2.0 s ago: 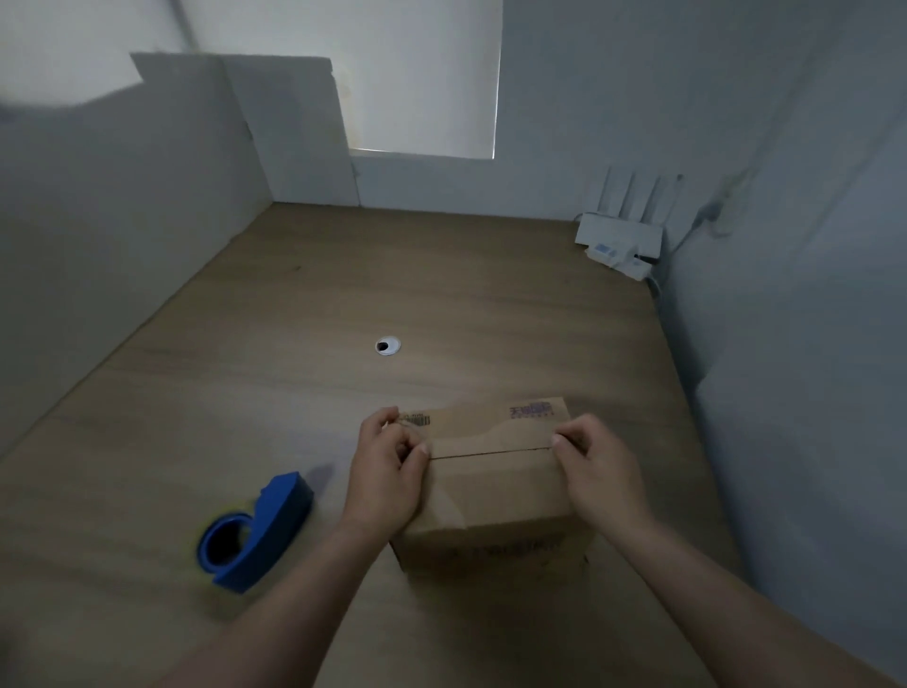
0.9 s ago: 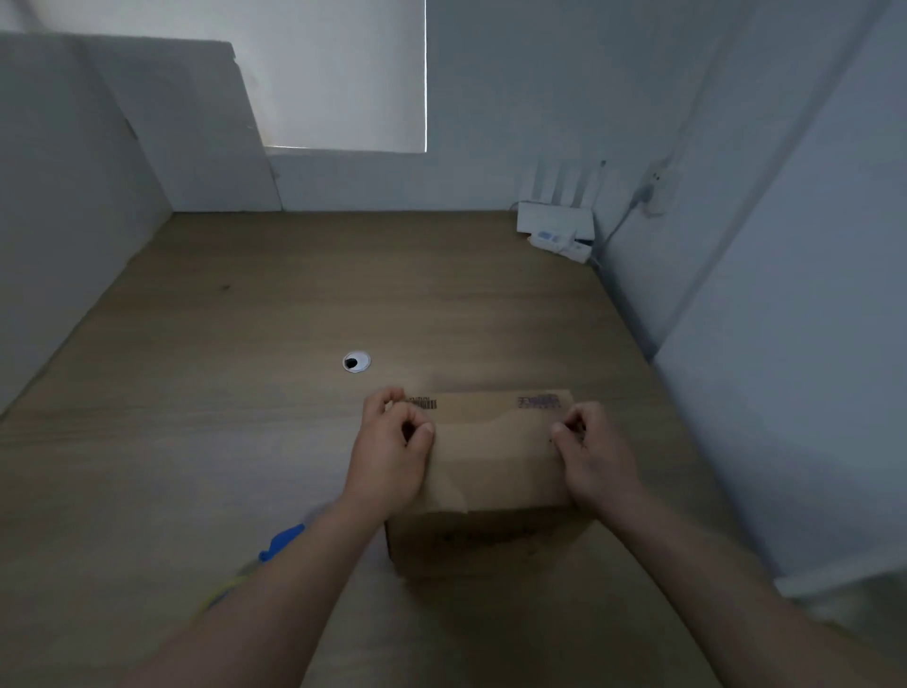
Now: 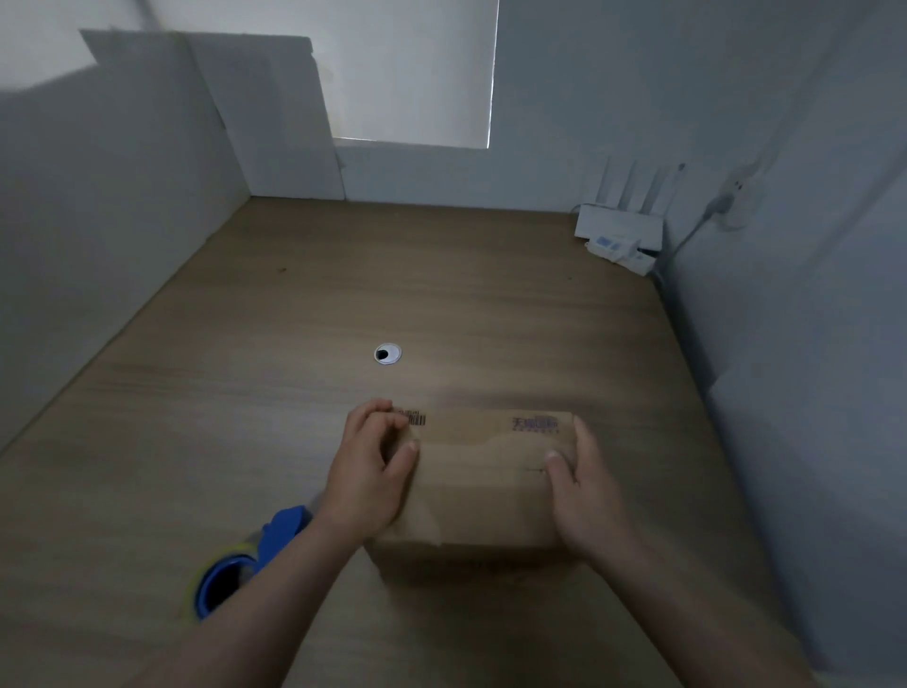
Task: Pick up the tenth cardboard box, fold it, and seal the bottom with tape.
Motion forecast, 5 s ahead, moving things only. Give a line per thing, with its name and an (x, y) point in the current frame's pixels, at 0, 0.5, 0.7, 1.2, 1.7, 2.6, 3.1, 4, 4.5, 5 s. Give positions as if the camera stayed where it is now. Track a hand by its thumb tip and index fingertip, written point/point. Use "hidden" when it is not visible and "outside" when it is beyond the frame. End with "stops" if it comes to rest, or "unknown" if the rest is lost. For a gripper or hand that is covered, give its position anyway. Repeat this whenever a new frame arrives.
brown cardboard box: (478, 492) (478, 501) (470, 512) (465, 519) (466, 514) (461, 520) (457, 534) (479, 587) stops
blue tape dispenser with tape roll: (255, 556) (255, 556) (255, 556) (255, 556) (255, 556) (253, 565) (328, 428) (419, 512) stops
left hand: (411, 442)/(409, 427) (415, 437)/(412, 428) (414, 458)/(409, 451) (410, 462)/(404, 454) (414, 450)/(406, 444) (278, 596)/(255, 584) (307, 470)/(321, 436) (357, 546)/(362, 525) stops
right hand: (552, 449)/(575, 412) (556, 440)/(574, 406) (547, 467)/(570, 427) (544, 468)/(566, 428) (543, 452)/(565, 428) (542, 459)/(565, 431) (539, 464)/(550, 434) (489, 520)/(468, 450) (518, 509)/(478, 455) (509, 539)/(478, 463)

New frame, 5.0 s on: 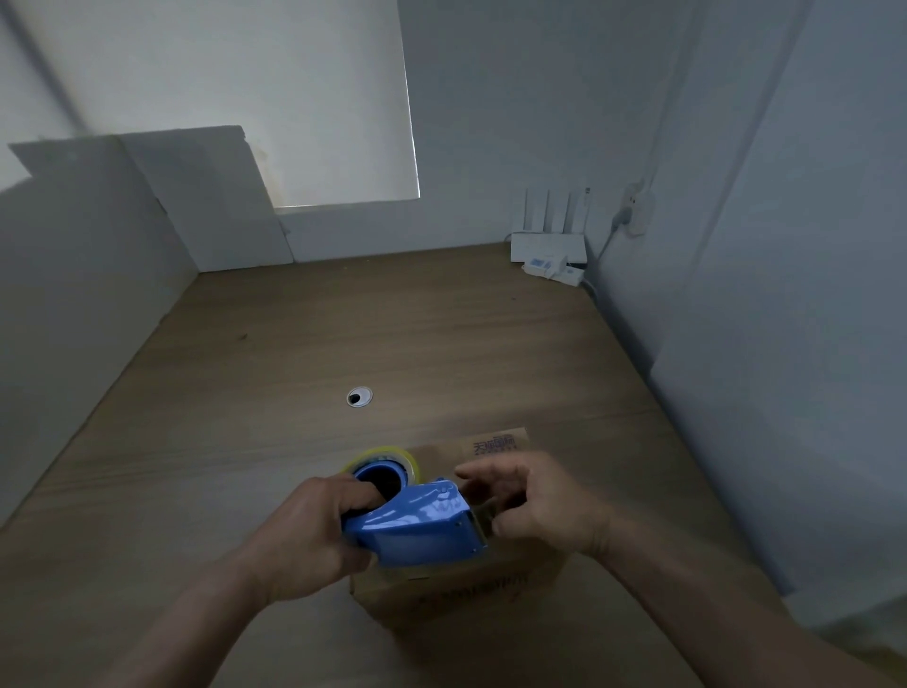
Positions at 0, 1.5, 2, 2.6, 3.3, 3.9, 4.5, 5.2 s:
brown cardboard box: (461, 572) (461, 572) (461, 572) (461, 572) (461, 572) (461, 572) (481, 559) (433, 542)
blue tape dispenser with tape roll: (411, 514) (399, 476) (423, 479) (425, 480) (418, 472) (429, 502) (425, 501) (220, 566)
left hand: (363, 558)/(367, 538) (414, 457)/(384, 468) (436, 451)/(402, 471) (439, 452)/(412, 468) (430, 441)/(403, 460) (445, 465)/(416, 480) (445, 462)/(418, 476) (245, 542)/(233, 561)
right hand: (494, 523)/(457, 466) (553, 447)/(555, 465) (566, 457)/(565, 485) (567, 450)/(557, 469) (574, 457)/(560, 456) (575, 498)/(561, 494) (548, 467)/(558, 443) (541, 470)/(536, 499)

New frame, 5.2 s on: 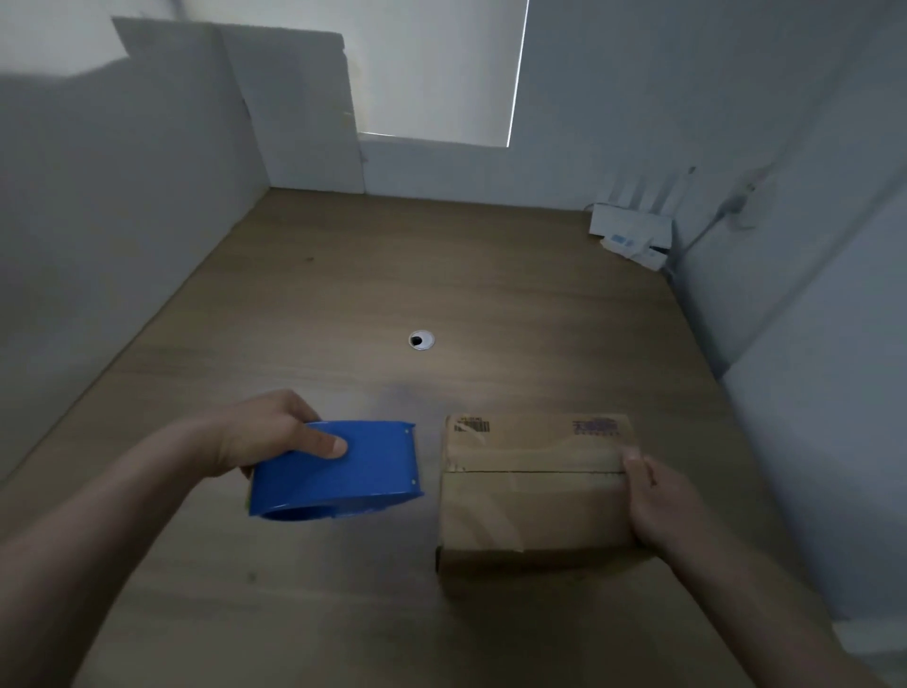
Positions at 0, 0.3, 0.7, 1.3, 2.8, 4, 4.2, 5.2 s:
brown cardboard box: (539, 492) (541, 494) (540, 494) (567, 505) (565, 530) (570, 544) stops
blue tape dispenser with tape roll: (337, 468) (352, 469) (387, 469) (432, 400) (491, 374) (497, 415) (508, 392) (436, 428)
left hand: (350, 452)/(329, 467) (370, 447)/(346, 460) (408, 450)/(371, 443) (449, 415)/(428, 405) (487, 392)/(474, 381) (484, 394)/(461, 405) (491, 365)/(463, 387) (438, 393)/(420, 418)
right hand: (631, 448)/(614, 474) (633, 451)/(621, 483) (632, 452)/(635, 431) (651, 495)/(687, 436) (555, 423)/(547, 400) (570, 383)/(566, 409) (593, 358)/(592, 384) (580, 410)/(582, 422)

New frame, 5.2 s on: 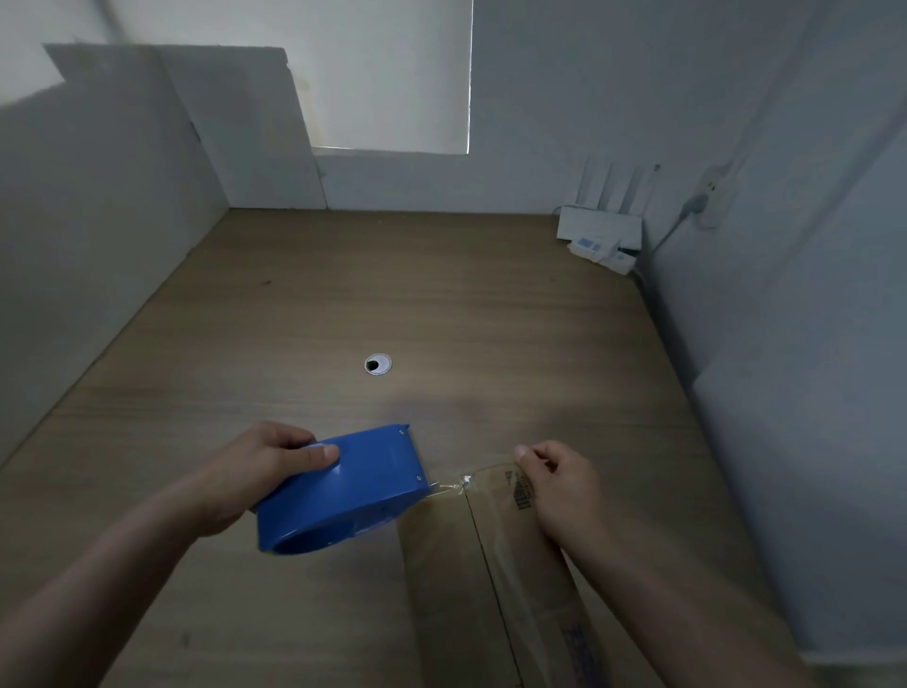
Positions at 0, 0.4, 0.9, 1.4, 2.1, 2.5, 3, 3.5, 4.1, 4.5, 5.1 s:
brown cardboard box: (496, 582) (503, 594) (501, 612) (502, 607) (504, 604) (503, 606) (507, 606) (521, 577) (514, 573) (516, 582) (527, 530)
blue tape dispenser with tape roll: (344, 488) (357, 487) (257, 532) (283, 531) (305, 537) (296, 534) (279, 535) (255, 519) (280, 494) (289, 491) (280, 516)
left hand: (341, 453)/(332, 475) (356, 446)/(342, 473) (254, 497)/(253, 519) (291, 492)/(270, 521) (315, 505)/(283, 522) (295, 532)/(283, 535) (272, 530)/(265, 528) (243, 515)/(236, 514) (263, 486)/(255, 484) (271, 481)/(255, 493) (256, 507)/(241, 528)
right hand: (517, 447)/(520, 460) (496, 462)/(491, 456) (477, 470)/(471, 449) (479, 468)/(474, 451) (479, 467)/(480, 477) (480, 476)/(485, 483) (369, 500)/(389, 485) (401, 476)/(422, 493) (397, 468)/(420, 458) (425, 572)/(425, 488) (452, 518)/(492, 449)

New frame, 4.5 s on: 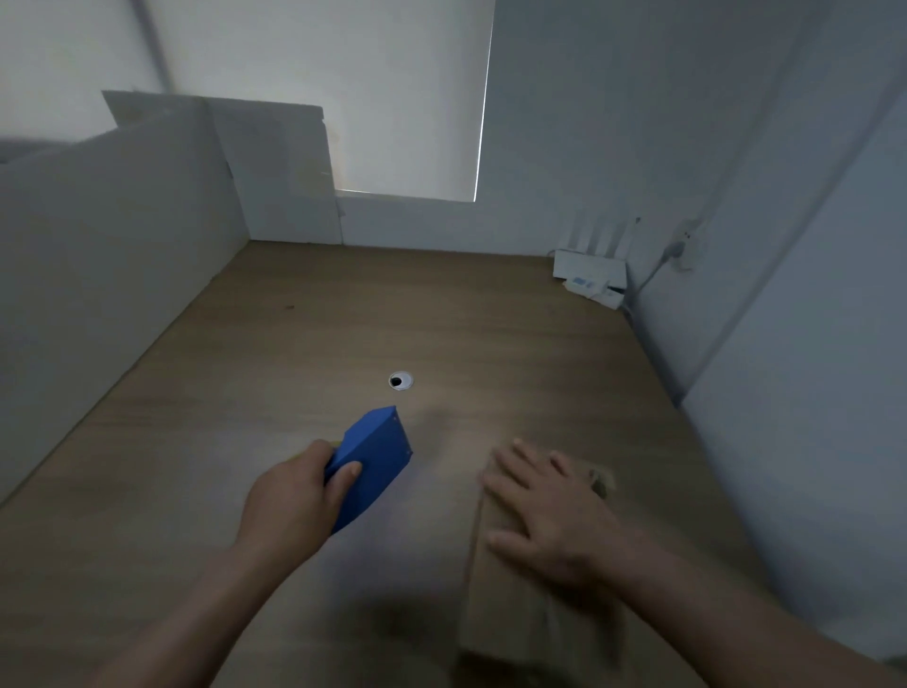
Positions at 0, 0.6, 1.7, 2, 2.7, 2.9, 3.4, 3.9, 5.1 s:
brown cardboard box: (541, 575) (545, 528) (539, 568) (539, 568) (539, 568) (539, 568) (539, 568) (560, 566) (544, 572)
blue tape dispenser with tape roll: (367, 464) (369, 480) (452, 458) (449, 454) (451, 443) (454, 455) (446, 461) (454, 455) (417, 510)
left hand: (352, 454)/(337, 465) (349, 470)/(335, 489) (428, 429)/(388, 450) (432, 429)/(388, 447) (436, 412)/(407, 447) (444, 418)/(410, 455) (436, 423)/(411, 459) (435, 425)/(415, 456) (422, 470)/(394, 486)
right hand: (489, 530)/(479, 466) (510, 485)/(533, 435) (502, 444)/(489, 413) (498, 451)/(498, 448) (582, 412)/(592, 419) (573, 418)/(583, 424) (579, 450)/(581, 436) (552, 425)/(541, 416) (530, 442)/(524, 441)

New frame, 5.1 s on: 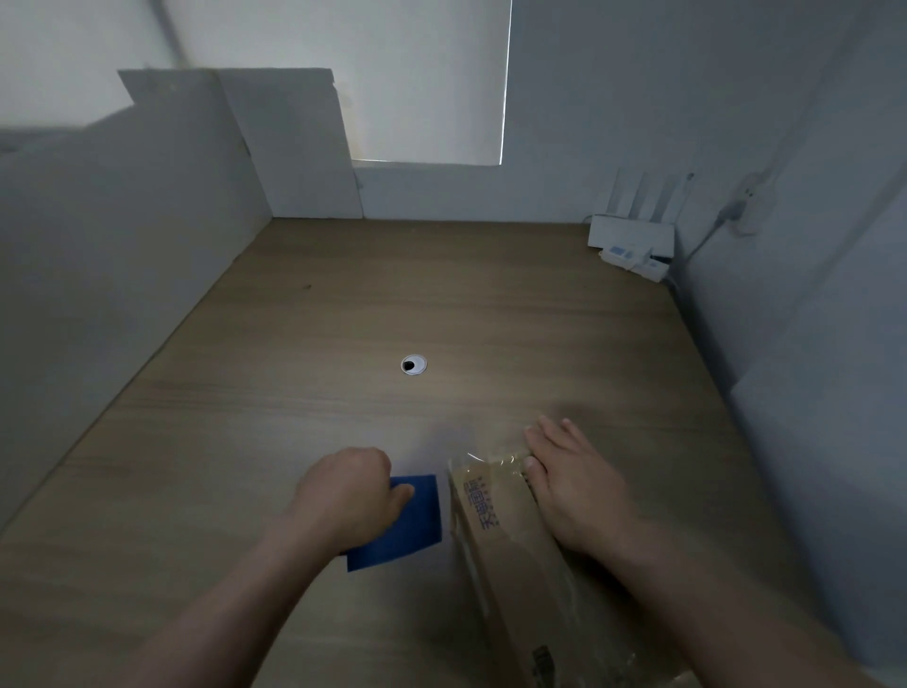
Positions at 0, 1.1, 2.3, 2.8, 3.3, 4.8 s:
brown cardboard box: (556, 575) (571, 593) (531, 582) (540, 577) (540, 589) (538, 534)
blue tape dispenser with tape roll: (398, 522) (307, 563) (297, 585) stops
left hand: (408, 475)/(378, 492) (303, 622)/(284, 594) (509, 469)/(502, 463) (492, 447)/(490, 485) (479, 447)/(484, 481) (458, 425)/(426, 427)
right hand: (529, 449)/(527, 444) (529, 465)/(535, 451) (527, 462)/(520, 471) (552, 437)/(543, 470) (585, 434)/(571, 471) (639, 513)/(653, 540)

